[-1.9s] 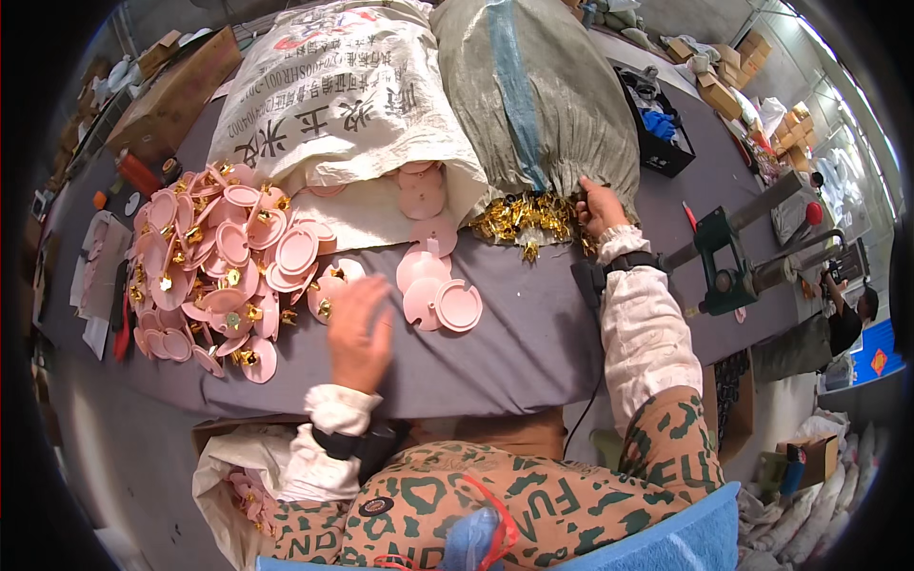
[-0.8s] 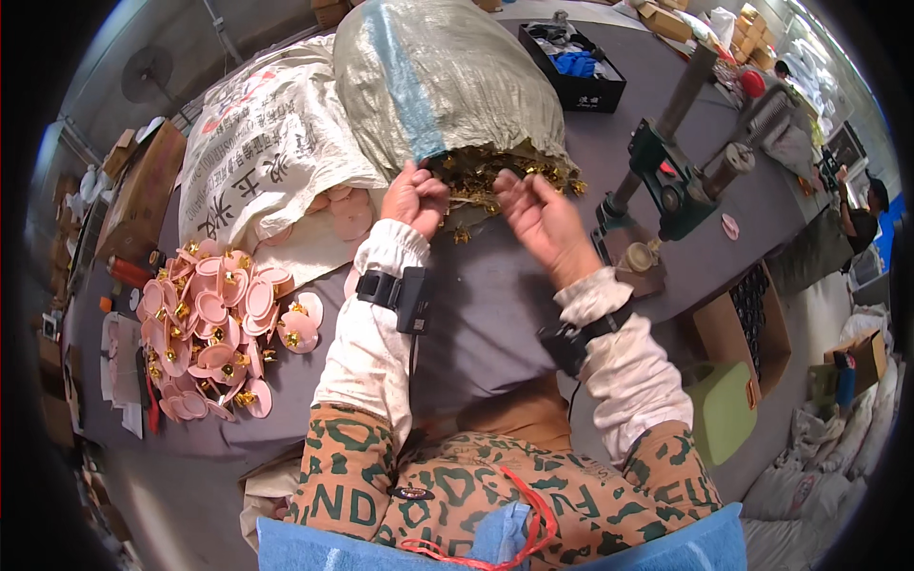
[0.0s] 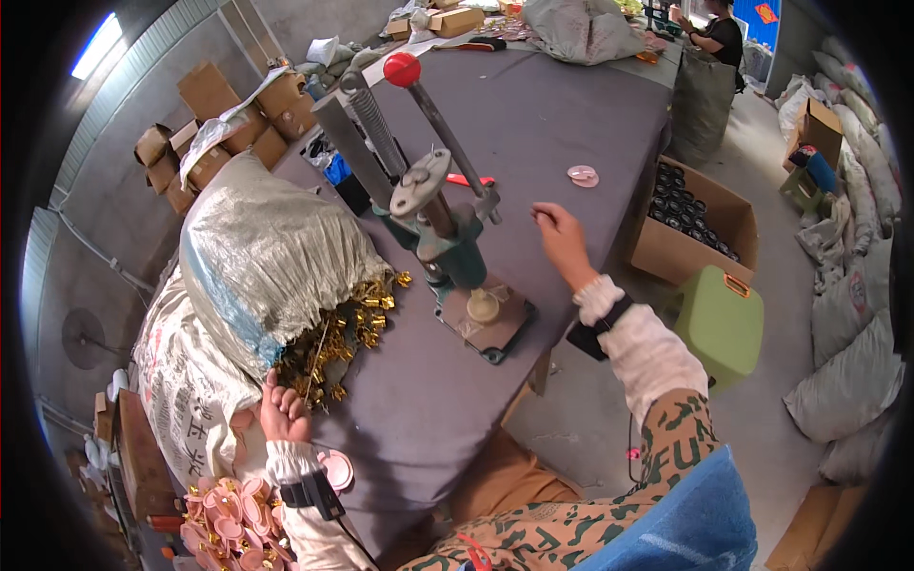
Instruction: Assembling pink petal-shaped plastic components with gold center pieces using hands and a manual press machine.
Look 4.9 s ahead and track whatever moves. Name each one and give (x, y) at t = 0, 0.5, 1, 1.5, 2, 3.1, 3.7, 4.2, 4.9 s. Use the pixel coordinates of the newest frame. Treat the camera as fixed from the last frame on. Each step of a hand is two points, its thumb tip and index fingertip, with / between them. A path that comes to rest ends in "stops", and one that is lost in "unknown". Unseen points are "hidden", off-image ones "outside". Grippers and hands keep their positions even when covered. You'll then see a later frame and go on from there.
gray-green woven sack with blue stripe: (271, 254) (280, 259) (266, 277) (259, 280) (245, 289) (275, 270) (272, 265) (271, 266) (264, 275)
red utility knife: (468, 180) (526, 216) (609, 277) (327, 341) (303, 343) (446, 357) (450, 358) (446, 339) (376, 307)
thin white string: hidden (316, 386) (323, 370) (288, 371) (293, 372) hidden hidden (362, 293) (356, 305)
left hand: (262, 382)/(270, 369) (264, 388)/(273, 375) (281, 380)/(288, 377) (293, 372)/(300, 369) (295, 373)/(303, 370) (337, 322)/(331, 327) (359, 283)/(367, 286) (360, 297)/(371, 296) (358, 312)/(367, 313)
right hand: (543, 212)/(537, 205) (479, 183)/(491, 184) (626, 280)/(616, 273) (346, 346)/(340, 338) (307, 348)/(310, 336) (462, 372)/(458, 362) (465, 374)/(461, 364) (457, 355)/(451, 350) (386, 312)/(397, 306)

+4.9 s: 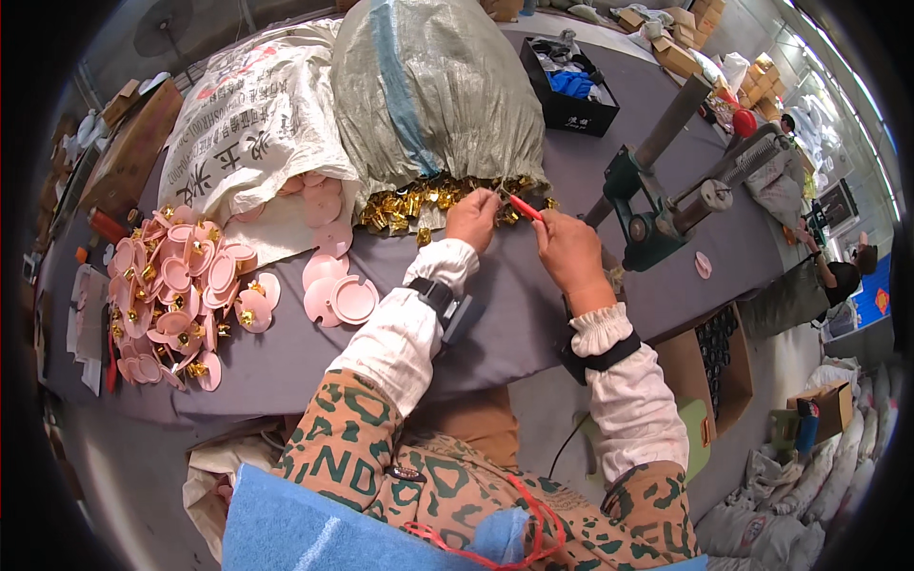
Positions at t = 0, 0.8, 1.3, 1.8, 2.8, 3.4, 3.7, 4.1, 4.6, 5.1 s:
red utility knife: (526, 208) (561, 221) (550, 216) (527, 215) (551, 306) (641, 343) (661, 280) (647, 268) stops
thin white string: (498, 188) (480, 181) hidden hidden hidden hidden hidden hidden (562, 370) hidden
left hand: (496, 196)/(500, 203) (482, 188)/(490, 197) (482, 175)/(488, 185) (506, 205)/(500, 203) (473, 224)/(470, 219) (441, 290)/(445, 298) (431, 341)/(435, 347) (569, 394)/(569, 394) (423, 241)/(438, 230) (382, 196)/(384, 172)
right hand: (538, 221)/(547, 225) (568, 236)/(566, 233) (554, 240)/(556, 239) (539, 224)/(541, 224) (556, 324)/(559, 314) (635, 361)/(626, 356) (661, 285)/(653, 288) (664, 279)/(680, 270) (618, 411)/(616, 402) (414, 223)/(400, 211)

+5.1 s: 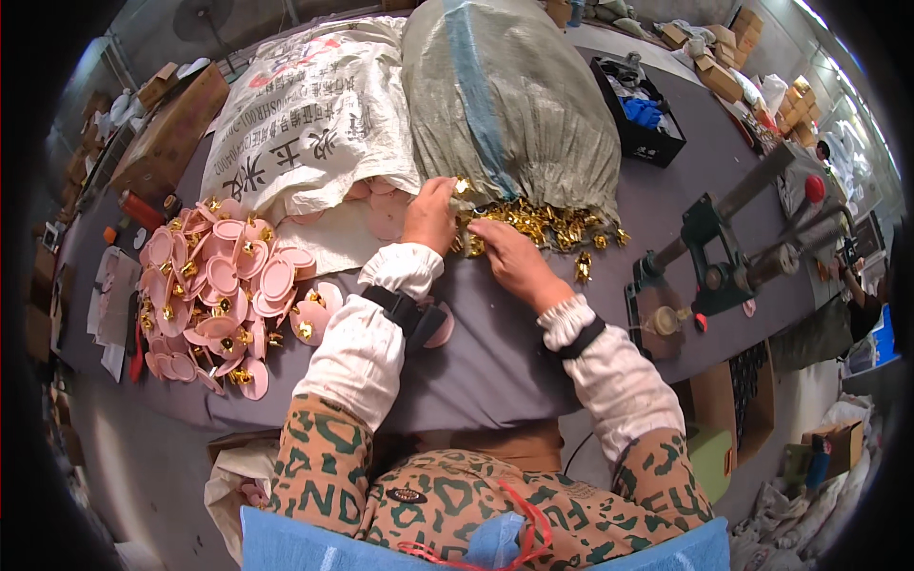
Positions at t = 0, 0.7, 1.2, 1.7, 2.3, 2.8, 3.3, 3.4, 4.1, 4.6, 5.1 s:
gray-green woven sack with blue stripe: (507, 107) (490, 97) (485, 111) (487, 105) (475, 119) (483, 136) stops
heap of gold center pieces: (540, 227) (540, 227) (488, 238) (512, 234) (496, 243) (523, 266) (529, 258) stops
pink plastic petal disc: (438, 325) (438, 325) (438, 325) (438, 325) (438, 325) (438, 325) (432, 333) (430, 331) (415, 347) (406, 362) (414, 367)
gold center piece: hidden hidden hidden hidden hidden hidden hidden (465, 312) (415, 370) (422, 376) (421, 383)
left hand: (452, 211)/(456, 187) (443, 176)/(446, 166) (420, 181)/(422, 172) (421, 172)/(422, 160) (421, 186)/(423, 173) (428, 328)/(423, 305) (440, 352)/(433, 333) (437, 346)/(432, 330) (427, 345)/(420, 338) (408, 357)/(407, 353) (430, 378)/(427, 375)
right hand: (487, 244)/(475, 230) (483, 188)/(473, 177) (465, 200)/(466, 192) (498, 238)/(501, 218) (440, 212)/(444, 204) (501, 260)/(502, 238) (469, 319)/(472, 302) (474, 313)/(475, 295) (437, 357)/(425, 338) (439, 368)/(439, 355) (445, 376)/(446, 357)

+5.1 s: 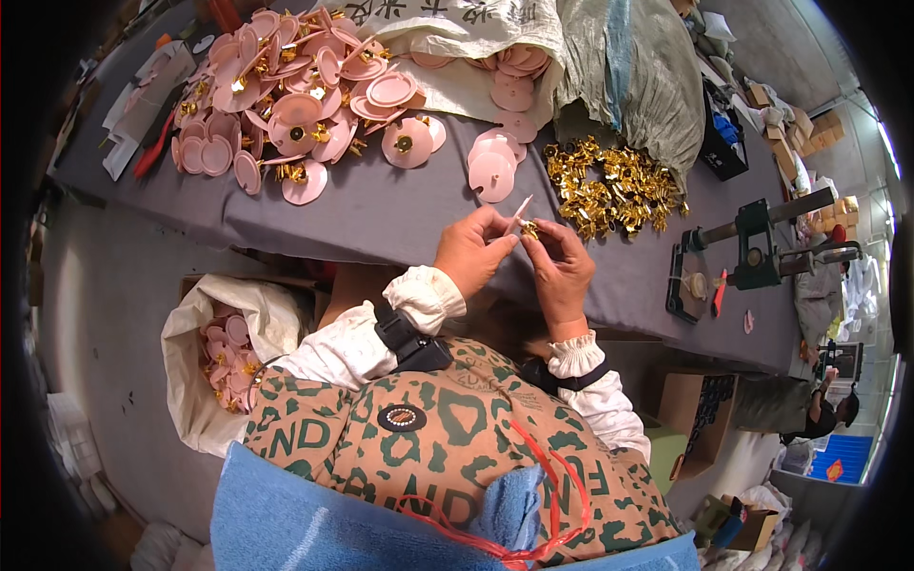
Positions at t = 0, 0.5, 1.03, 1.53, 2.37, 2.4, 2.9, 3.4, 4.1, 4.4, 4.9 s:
pink plastic petal disc: (518, 214) (515, 221) (374, 175) stops
pink plastic petal disc: (491, 177) (491, 177) (491, 177) (495, 176) (512, 202) (513, 202) (471, 181) (370, 123) hidden hidden hidden
pink plastic petal disc: (491, 156) (491, 156) (491, 156) (491, 156) (491, 156) (491, 156) (491, 156) (491, 156) (507, 167) (530, 200) (529, 206)
gold center piece: (527, 228) (520, 234) (370, 165) stops
gold center piece: hidden hidden (570, 210) (558, 217) (521, 216) (520, 217) (481, 194) (368, 120) hidden hidden hidden
gold center piece: hidden hidden hidden hidden hidden hidden hidden (578, 223) (576, 224) (547, 223) (542, 221)
left hand: (514, 239)/(510, 235) (509, 248)/(507, 240) (358, 165)/(354, 148) (490, 191)/(482, 159) (512, 220)/(507, 211) (513, 221)/(507, 212) (465, 192)/(465, 184) (496, 181)/(502, 157) (498, 179)/(491, 156) (525, 217)/(527, 205) (526, 224)/(525, 217)
right hand: (527, 243)/(538, 224) (525, 239)/(531, 228) (569, 218)/(572, 208) (553, 223)/(559, 218) (525, 227)/(532, 210) (526, 227)/(533, 210) (498, 234)/(511, 212) (570, 229)/(586, 212) (574, 235)/(584, 223) (548, 236)/(559, 217) (542, 234)/(556, 216)

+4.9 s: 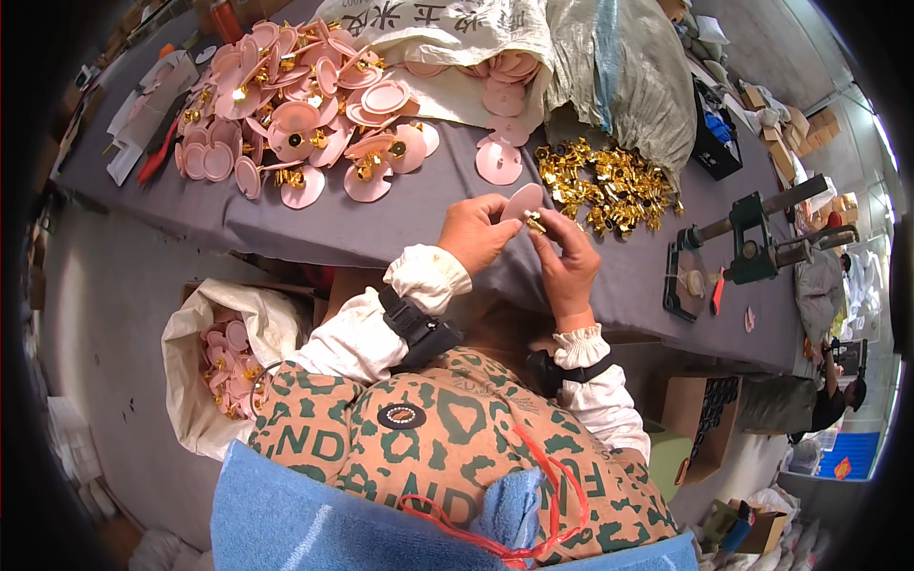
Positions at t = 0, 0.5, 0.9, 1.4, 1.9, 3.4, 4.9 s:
pink plastic petal disc: (521, 206) (528, 214) (425, 122) hidden hidden hidden hidden
pink plastic petal disc: (498, 163) (498, 163) (498, 163) (507, 164) (495, 193) (347, 72) hidden
pink plastic petal disc: hidden hidden hidden hidden (499, 154) (499, 154) (537, 208)
gold center piece: (534, 220) (535, 224) (440, 132) hidden hidden hidden hidden
gold center piece: hidden hidden hidden hidden hidden (568, 210) (547, 216)
left hand: (518, 223)/(518, 217) (517, 230)/(519, 220) (420, 133)/(420, 126) (516, 163)/(519, 141) (502, 198)/(494, 170) (355, 78)/(348, 56) (535, 222)/(536, 213)
right hand: (534, 233)/(548, 214) (533, 231)/(539, 218) (555, 227)/(569, 209) (579, 241)/(589, 225) (577, 240)/(581, 230) (567, 215)/(576, 203) (545, 227)/(555, 211)

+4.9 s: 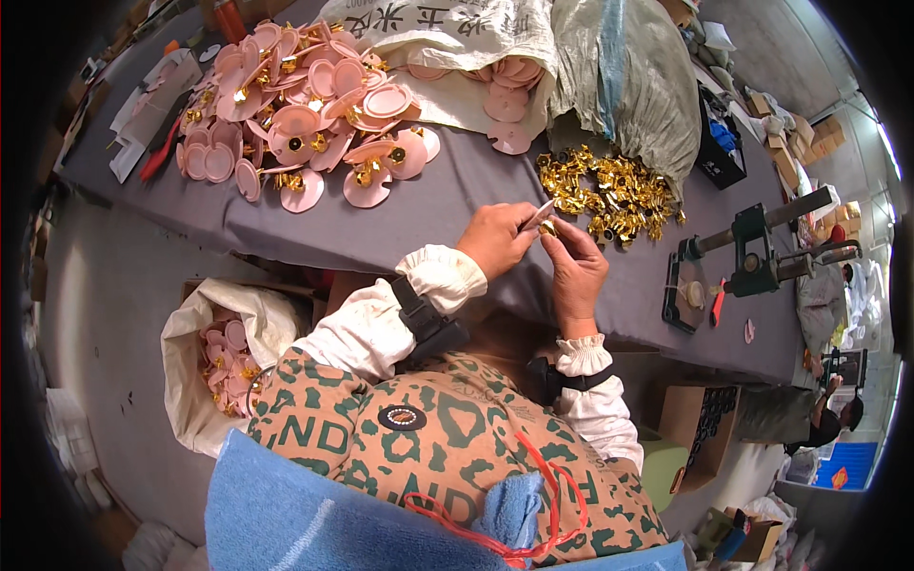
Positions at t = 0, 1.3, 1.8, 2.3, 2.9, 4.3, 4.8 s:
pink plastic petal disc: (510, 137) (511, 147) (542, 202) (544, 203) (411, 78) hidden hidden
pink plastic petal disc: (506, 104) (506, 104) (506, 104) (506, 104) (506, 104) (547, 194) (504, 169)
gold center piece: hidden (573, 211) (553, 212) (556, 213) (427, 98) hidden hidden
gold center piece: hidden hidden hidden hidden (567, 214) (554, 205) (500, 190)
left hand: (534, 231)/(536, 222) (519, 153)/(506, 140) (543, 211)/(543, 205) (541, 231)/(545, 218) (411, 100)/(422, 81) (539, 210)/(541, 204) (476, 184)/(485, 171)
right hand: (544, 237)/(554, 221) (569, 215)/(578, 208) (550, 224)/(555, 219) (555, 222)/(557, 220) (562, 222)/(570, 207) (554, 219)/(565, 205) (536, 208)/(541, 203)

